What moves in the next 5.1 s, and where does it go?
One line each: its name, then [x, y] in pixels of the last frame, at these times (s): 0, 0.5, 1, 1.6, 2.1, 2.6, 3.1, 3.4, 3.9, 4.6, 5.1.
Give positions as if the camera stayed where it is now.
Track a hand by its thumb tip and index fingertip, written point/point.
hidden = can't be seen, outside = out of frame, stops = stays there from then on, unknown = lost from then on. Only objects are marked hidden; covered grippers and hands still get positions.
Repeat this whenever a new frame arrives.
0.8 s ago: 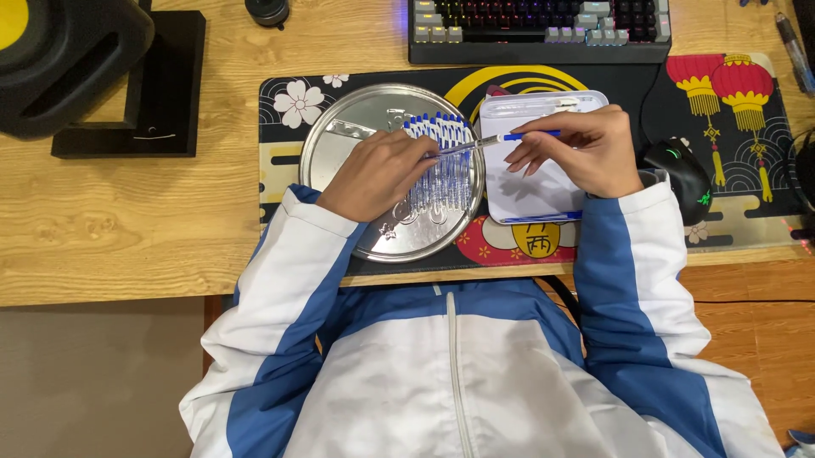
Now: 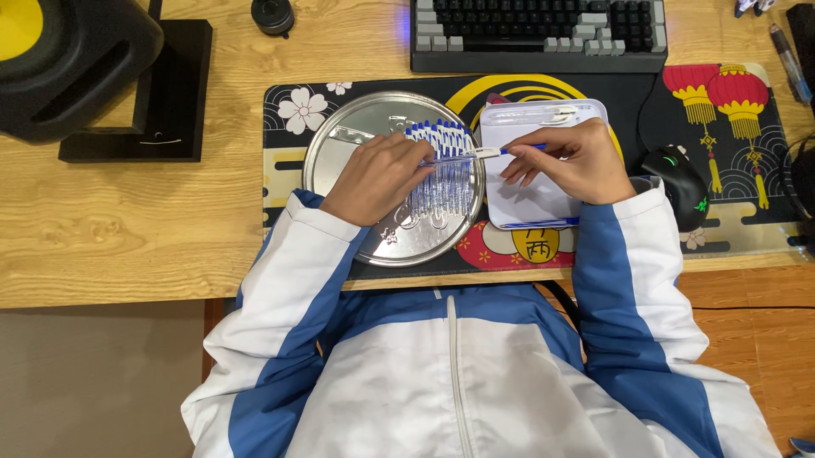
clear pen barrel with white clip: [463, 156] [469, 162] [474, 171] [477, 179] [480, 168] [401, 134] [405, 143] stops
blue pen plunger: [523, 149] [514, 156] [523, 176] [518, 178] [525, 155] [410, 97] [403, 112] [410, 114] stops
left hand: [424, 170]/[427, 161] [441, 174]/[444, 164] [438, 174]/[444, 166] [448, 186]/[450, 180] [450, 187]/[459, 175] [406, 164]/[398, 122] [418, 170]/[398, 158] [415, 159]/[394, 176] [410, 159]/[404, 135] [412, 162]/[404, 133] [412, 168]/[400, 147]
right hand: [513, 155]/[504, 153] [508, 155]/[498, 175] [537, 181]/[484, 170] [505, 200]/[480, 174] [496, 179]/[476, 145] [520, 132]/[503, 127] [563, 105]/[547, 101] [556, 118]/[547, 113] [543, 138]/[537, 124] stops

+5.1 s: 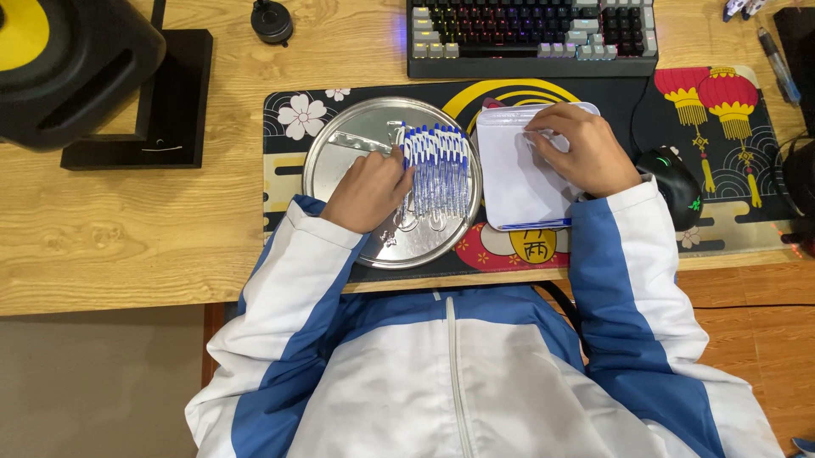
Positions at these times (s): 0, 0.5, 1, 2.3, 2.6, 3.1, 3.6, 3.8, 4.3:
left hand: [409, 172]/[397, 152] [410, 171]/[406, 146] [398, 153]/[387, 153] [399, 169]/[394, 136] [394, 177]/[384, 146] [393, 168]/[388, 158] [408, 177]/[401, 156] [410, 184]/[399, 150] [407, 167]/[397, 142]

